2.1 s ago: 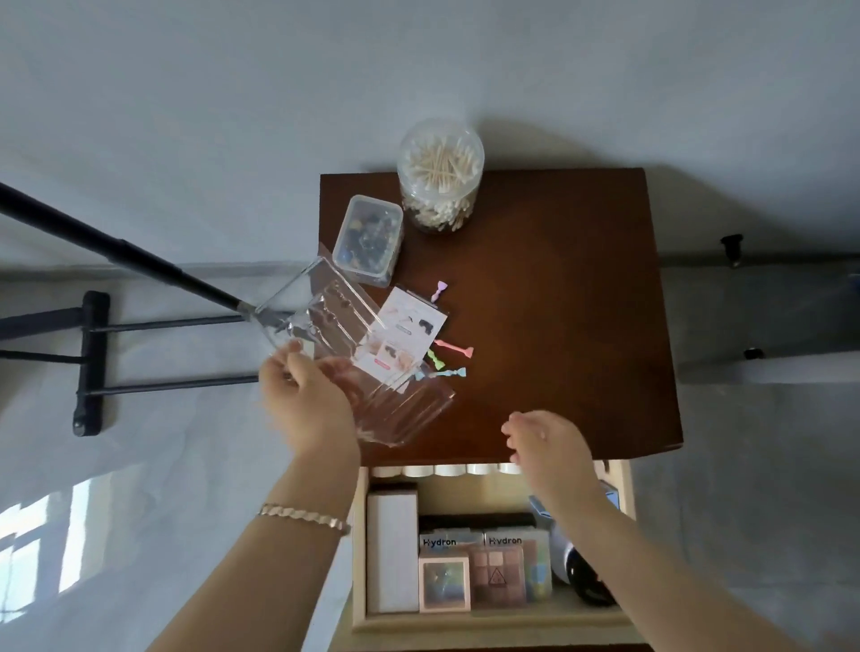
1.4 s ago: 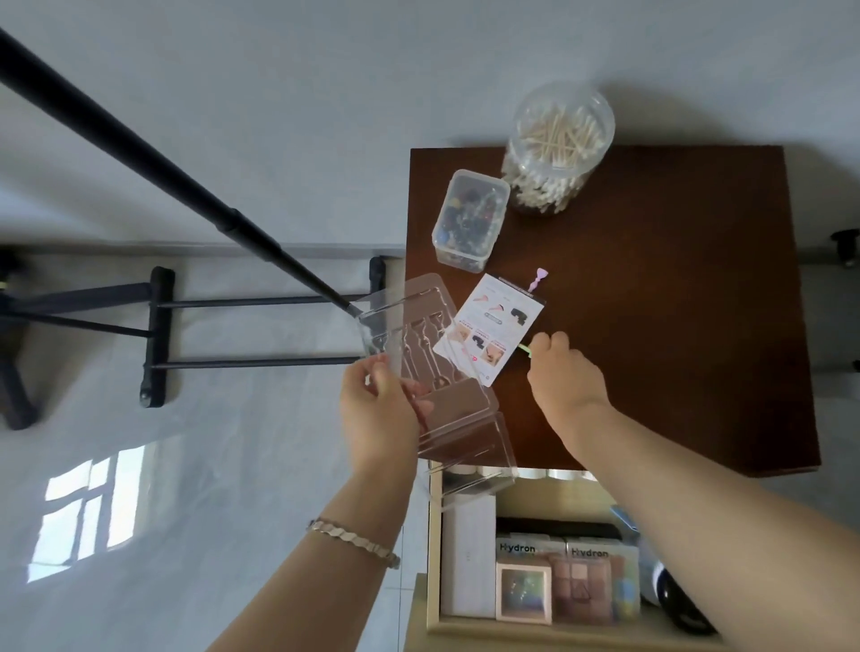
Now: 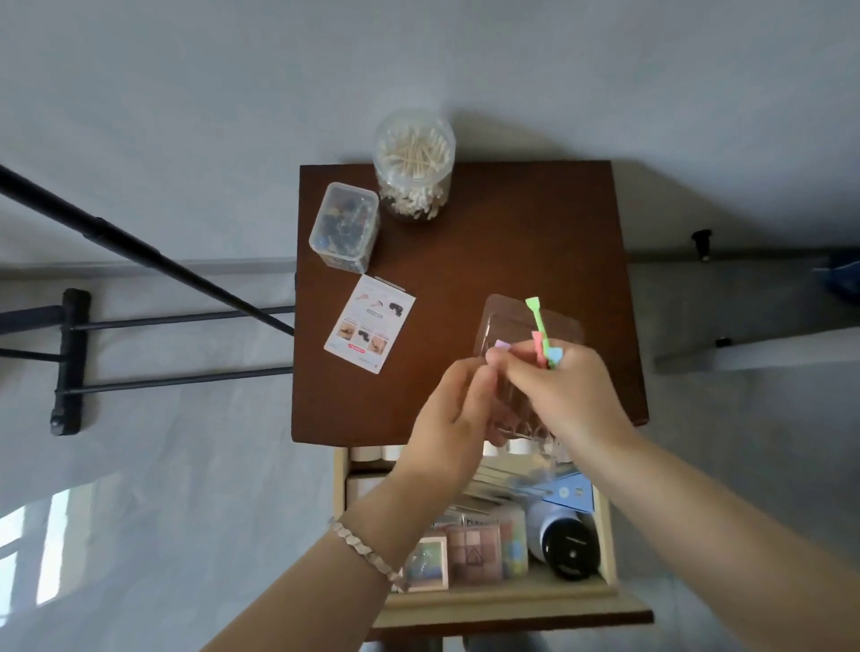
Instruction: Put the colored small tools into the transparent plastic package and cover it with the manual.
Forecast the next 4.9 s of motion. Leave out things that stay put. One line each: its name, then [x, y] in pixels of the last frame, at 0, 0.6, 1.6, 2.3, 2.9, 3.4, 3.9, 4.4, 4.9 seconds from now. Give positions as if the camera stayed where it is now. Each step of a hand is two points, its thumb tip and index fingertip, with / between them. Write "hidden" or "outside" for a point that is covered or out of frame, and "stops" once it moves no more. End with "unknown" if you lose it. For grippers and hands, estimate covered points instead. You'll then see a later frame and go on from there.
transparent plastic clamshell package: [521, 397] [550, 450] [538, 445] [554, 442] [546, 431] [543, 440] [539, 437] [531, 414] [526, 440]
small purple tool: [503, 347] [518, 409] [511, 404] [519, 409] [516, 411] [508, 416] [504, 410] [498, 403] [492, 418]
small green tool: [540, 325] [597, 378] [543, 448] [572, 415] [558, 407] [539, 420] [539, 426] [530, 402] [522, 418]
small pink tool: [539, 350] [578, 399] hidden [603, 417] [587, 441] [592, 405] [590, 400] [551, 408] [541, 430]
small blue tool: [554, 356] hidden hidden hidden hidden hidden [634, 420] [620, 428] [607, 434]
left hand: [488, 365]/[510, 372] [519, 413]/[535, 415] [515, 404]/[538, 416] [545, 412]/[549, 412] [551, 415]/[549, 412] [536, 416]/[535, 420] [530, 406]/[537, 416] [556, 398]/[540, 402] [546, 413]/[530, 430]
right hand: [484, 347]/[486, 365] [581, 388]/[554, 401] [526, 429]/[507, 437] [574, 399]/[562, 396] [565, 413]/[552, 367] [584, 394]/[564, 390] [581, 402]/[576, 384] [592, 403]/[581, 370] [599, 410]/[601, 370]

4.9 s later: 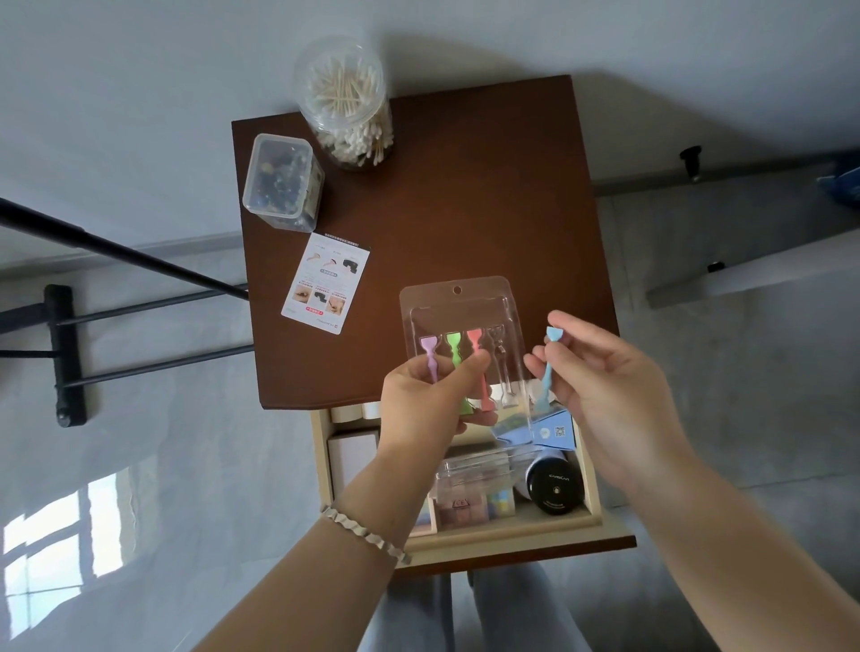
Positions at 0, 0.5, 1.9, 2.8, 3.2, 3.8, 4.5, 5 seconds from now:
transparent plastic clamshell package: [470, 383] [469, 392] [221, 378] [396, 388] [477, 415] [428, 398] [448, 400] [479, 441]
small purple tool: [433, 364] [432, 372] [164, 360] hidden hidden hidden hidden hidden
small green tool: [457, 360] [456, 368] [189, 355] hidden hidden hidden hidden hidden
small pink tool: [481, 371] [481, 384] [213, 353] hidden hidden hidden hidden hidden
small blue tool: [548, 368] [530, 355] [228, 343] hidden hidden hidden hidden hidden
white printed manual card: [325, 284] [325, 284] [317, 305] [396, 378] [475, 413] [425, 381] [458, 408] [482, 449]
left hand: [488, 353]/[474, 373] [488, 367]/[476, 388] [203, 340]/[204, 350] [380, 340]/[397, 349] [457, 358]/[473, 383] [355, 326]/[383, 350] [398, 316]/[433, 352] [452, 349]/[460, 380]
right hand: [541, 345]/[544, 303] [532, 334]/[538, 306] [334, 403]/[307, 303] [398, 362]/[420, 330] [498, 342]/[486, 352] [532, 382]/[491, 407] [471, 387]/[467, 372] [496, 339]/[485, 363]

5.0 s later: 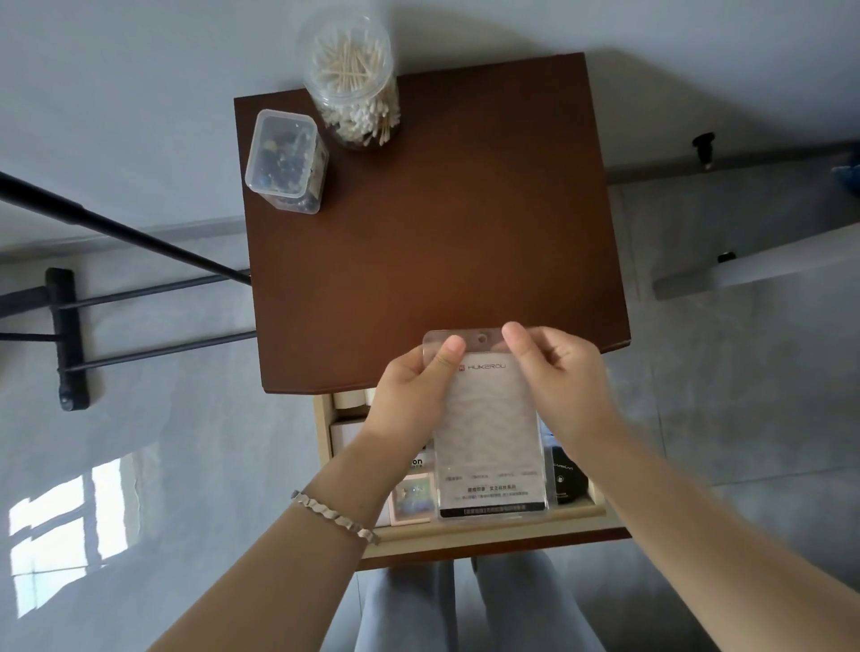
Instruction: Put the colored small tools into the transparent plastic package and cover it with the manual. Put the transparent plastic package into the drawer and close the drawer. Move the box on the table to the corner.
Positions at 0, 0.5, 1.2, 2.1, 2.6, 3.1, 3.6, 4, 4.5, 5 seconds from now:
transparent plastic clamshell package: [486, 425] [484, 454] [481, 480] [486, 464] hidden hidden hidden hidden hidden hidden
white printed manual card: [489, 433] [487, 464] [479, 482] [486, 464] hidden hidden hidden hidden hidden hidden
wooden drawer: [460, 477] [460, 477] [460, 477] [459, 457] [448, 378] hidden hidden hidden hidden hidden
small clear rectangular box: [286, 160] [286, 160] [286, 160] [286, 160] [286, 160] [286, 160] [286, 160] [290, 156] [291, 157] [276, 107]
round clear jar of cotton swabs: [351, 78] [351, 78] [351, 78] [351, 78] [351, 78] [351, 78] [351, 78] [351, 78] [346, 75] [332, 69]
left hand: [459, 332]/[468, 364] [474, 404]/[476, 422] [402, 487]/[409, 483] [425, 511]/[428, 522] unknown
right hand: [505, 322]/[493, 346] [480, 466]/[477, 449] [491, 462]/[462, 430] [530, 515]/[531, 512] [505, 385]/[505, 375] [486, 391]/[479, 388] [449, 186]/[434, 188] [395, 102]/[407, 69] [329, 117]/[363, 9] [314, 118]/outside

